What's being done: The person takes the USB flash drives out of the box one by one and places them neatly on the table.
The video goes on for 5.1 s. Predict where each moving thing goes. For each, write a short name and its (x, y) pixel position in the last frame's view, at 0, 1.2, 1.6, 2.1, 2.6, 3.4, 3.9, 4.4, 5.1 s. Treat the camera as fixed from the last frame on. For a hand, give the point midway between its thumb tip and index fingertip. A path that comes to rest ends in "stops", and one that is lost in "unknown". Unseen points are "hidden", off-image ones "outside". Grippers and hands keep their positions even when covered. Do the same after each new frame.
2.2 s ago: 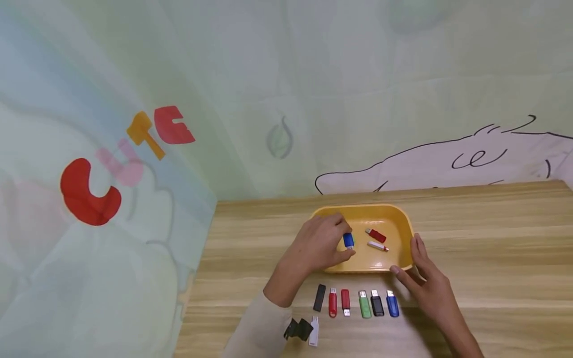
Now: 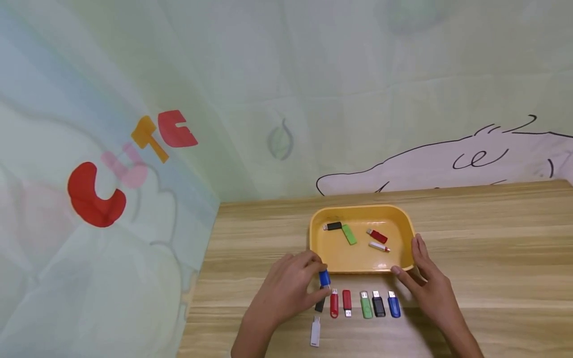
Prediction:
blue USB flash drive: (325, 279) (326, 298) (327, 306) (329, 315) (329, 324) (332, 337) stops
left hand: (318, 280) (320, 297) (323, 306) (324, 317) (325, 324) (328, 339) (326, 340) (328, 341) (326, 335)

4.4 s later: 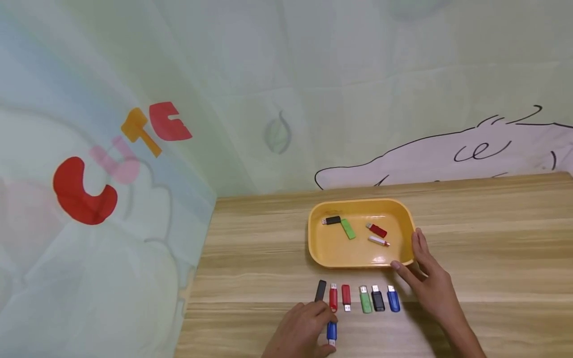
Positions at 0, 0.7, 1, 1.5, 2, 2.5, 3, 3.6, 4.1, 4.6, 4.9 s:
left hand: (327, 336) (325, 331) (322, 320) (319, 298) (317, 284) (316, 271) (317, 258) (323, 245) (328, 233) (334, 225) (335, 223)

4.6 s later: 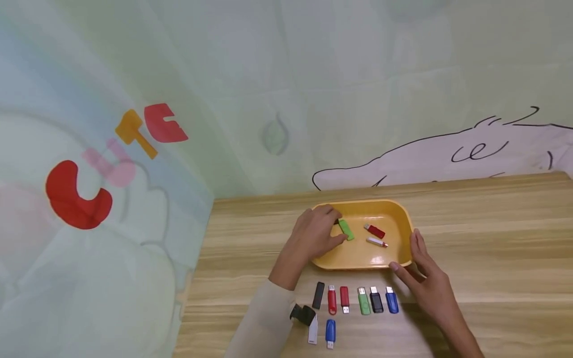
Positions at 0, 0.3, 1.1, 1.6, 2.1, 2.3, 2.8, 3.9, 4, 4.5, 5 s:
bright green capped USB flash drive: (346, 230) (346, 230) (346, 229) (347, 230) (349, 231) (348, 231) (348, 233) (349, 239) (349, 242) (345, 249) (343, 255)
left hand: (331, 226) (333, 225) (336, 229) (337, 232) (338, 233) (338, 232) (338, 233) (339, 240) (340, 241) (337, 249) (335, 255)

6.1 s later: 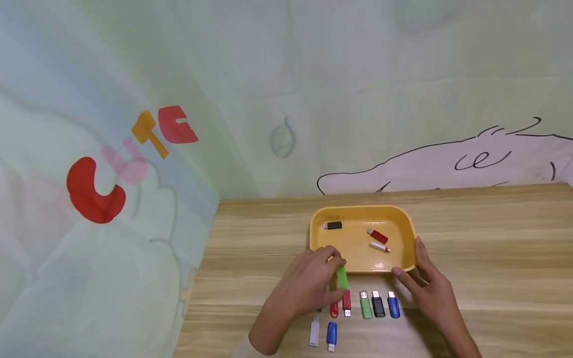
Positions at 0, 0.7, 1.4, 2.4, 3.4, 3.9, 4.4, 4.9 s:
bright green capped USB flash drive: (342, 276) (339, 283) (337, 295) (344, 309) (347, 327) (346, 332) (347, 337) (348, 342)
left hand: (334, 276) (332, 282) (330, 293) (337, 310) (340, 327) (340, 333) (341, 338) (342, 342)

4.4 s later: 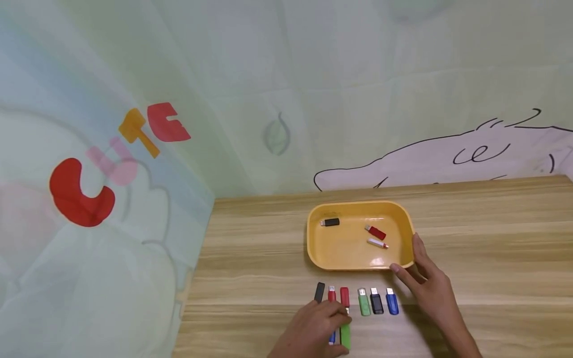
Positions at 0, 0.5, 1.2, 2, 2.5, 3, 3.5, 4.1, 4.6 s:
left hand: (340, 336) (341, 340) (341, 344) (341, 344) (341, 343) (341, 337) (334, 321) (325, 281) (322, 261)

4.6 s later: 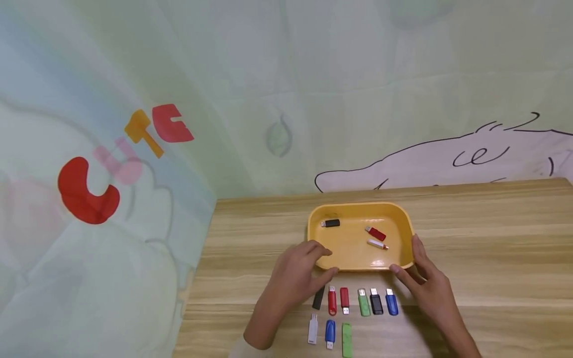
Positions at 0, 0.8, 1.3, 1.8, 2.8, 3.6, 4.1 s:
left hand: (322, 261) (319, 242) (320, 231) (323, 224) (324, 223) (322, 227) (324, 232)

